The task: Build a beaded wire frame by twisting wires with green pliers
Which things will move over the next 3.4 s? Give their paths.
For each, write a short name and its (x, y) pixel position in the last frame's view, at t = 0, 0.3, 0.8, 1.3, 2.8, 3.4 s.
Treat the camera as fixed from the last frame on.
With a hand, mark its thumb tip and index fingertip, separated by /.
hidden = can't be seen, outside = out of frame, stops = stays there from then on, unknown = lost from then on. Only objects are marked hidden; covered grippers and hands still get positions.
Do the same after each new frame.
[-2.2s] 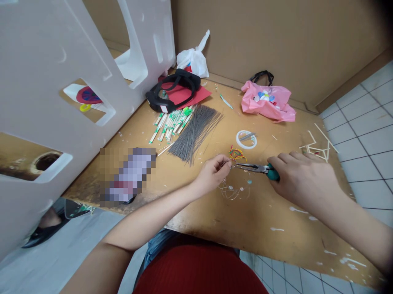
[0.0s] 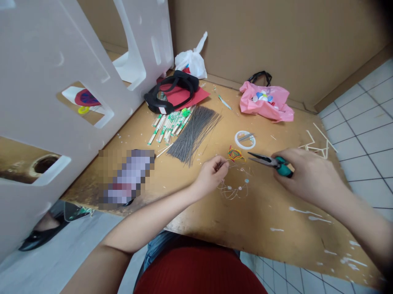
green-handled pliers: (274, 163) (252, 166) (253, 167) (260, 167) (250, 169) (248, 170)
beaded wire frame: (234, 181) (233, 184) (234, 187) (233, 179) (230, 177) (225, 175)
left hand: (229, 163)/(226, 170) (234, 165)/(228, 170) (236, 166)/(231, 171) (230, 160)/(226, 166) (228, 158)/(224, 166) (223, 159)/(224, 162)
right hand: (277, 167)/(275, 164) (250, 172)/(252, 169) (246, 173)/(246, 171) (256, 172)/(250, 166) (258, 169)/(260, 171) (254, 175)/(256, 174)

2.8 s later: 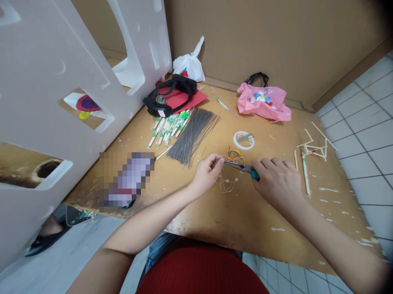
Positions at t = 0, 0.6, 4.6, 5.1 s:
green-handled pliers: (248, 169) (246, 169) (262, 177) (262, 177)
beaded wire frame: (228, 177) (224, 175) (218, 163) (220, 164)
left hand: (226, 159)/(222, 166) (222, 159)/(222, 163) (215, 150)/(217, 153) (215, 150)/(218, 153)

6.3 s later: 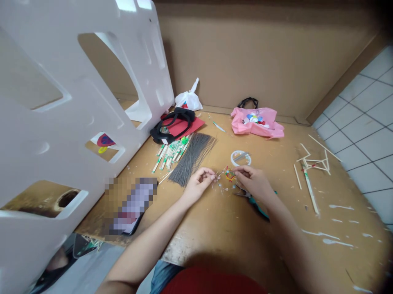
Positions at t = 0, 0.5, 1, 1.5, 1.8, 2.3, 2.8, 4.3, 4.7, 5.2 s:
left hand: (216, 176)/(214, 175) (219, 183)/(217, 177) (224, 189)/(218, 183) (216, 177)/(214, 176) (212, 173)/(212, 175) (210, 171)/(210, 174) (219, 193)/(217, 165) (222, 197)/(223, 172) (222, 198)/(223, 170) (223, 198)/(219, 174)
right hand: (235, 173)/(232, 172) (232, 179)/(226, 171) (221, 191)/(223, 177) (225, 186)/(220, 176) (230, 176)/(227, 169) (229, 176)/(227, 168) (237, 169)/(232, 170) (229, 176)/(225, 172) (228, 182)/(222, 171) (227, 183)/(219, 177)

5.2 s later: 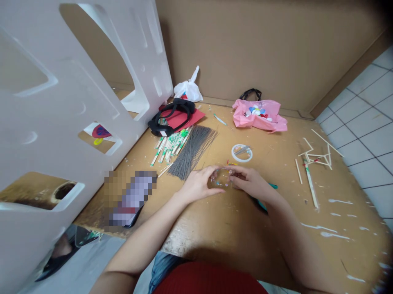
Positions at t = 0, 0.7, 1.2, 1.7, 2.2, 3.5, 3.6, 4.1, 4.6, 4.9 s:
beaded wire frame: (221, 179) (222, 178) (222, 175) (224, 178) (214, 197) stops
short thin wire piece: hidden hidden hidden hidden hidden hidden hidden (242, 152) (228, 167) (227, 169)
left hand: (224, 192)/(221, 168) (224, 189)/(222, 168) (223, 185)/(219, 165) (210, 165)/(209, 156) (197, 155)/(198, 155) (206, 162)/(207, 163) (207, 163)/(208, 164) (209, 165)/(210, 166) (225, 172)/(226, 171) (222, 178)/(223, 181)
right hand: (229, 177)/(220, 171) (230, 173)/(225, 168) (231, 171)/(226, 164) (234, 167)/(229, 165) (229, 178)/(225, 176) (245, 156)/(248, 153) (245, 154)/(248, 153) (243, 155)/(241, 153) (231, 173)/(229, 176) (233, 179)/(230, 180)

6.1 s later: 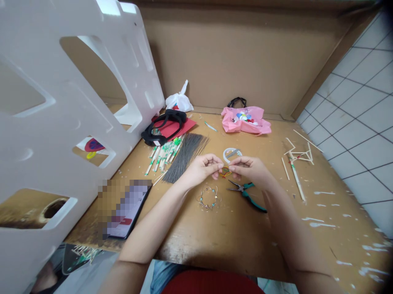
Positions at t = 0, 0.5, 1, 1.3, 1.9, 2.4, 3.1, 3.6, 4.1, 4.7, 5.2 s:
green-handled pliers: (245, 190) (245, 190) (245, 190) (245, 190) (248, 192) (259, 179) (251, 169) stops
left hand: (227, 166)/(222, 166) (226, 165)/(221, 165) (227, 167)/(223, 168) (225, 167)/(221, 171) (223, 164)/(218, 167) (223, 162)/(217, 166) (224, 163)/(216, 167) stops
right hand: (229, 168)/(230, 167) (229, 166)/(230, 166) (224, 169)/(229, 168) (226, 170)/(229, 168) (262, 202)/(248, 187) (263, 181)/(260, 172) (255, 170)/(258, 163) stops

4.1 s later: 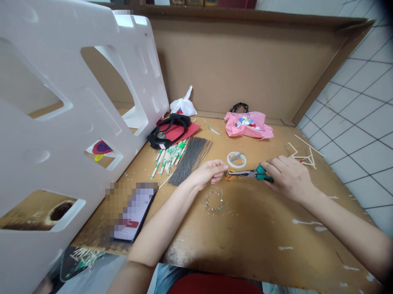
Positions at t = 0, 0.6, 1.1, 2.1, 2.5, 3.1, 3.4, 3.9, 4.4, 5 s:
green-handled pliers: (257, 173) (256, 173) (257, 174) (257, 175) (261, 179) (269, 180) (269, 167) (250, 172) stops
short thin wire piece: (229, 171) (228, 171) (229, 171) (229, 172) (233, 174) (224, 180) (222, 173) stops
left hand: (232, 167)/(223, 171) (231, 167)/(222, 171) (232, 168)/(223, 172) (232, 168)/(225, 172) (236, 168)/(230, 172) (230, 176)/(219, 183) (224, 169)/(215, 176) (220, 166)/(213, 172) stops
right hand: (261, 174)/(262, 167) (261, 174)/(261, 167) (261, 175)/(261, 167) (262, 175)/(262, 168) (274, 188)/(270, 186) (287, 185)/(279, 186) (277, 172)/(275, 167) (256, 173)/(254, 162) stops

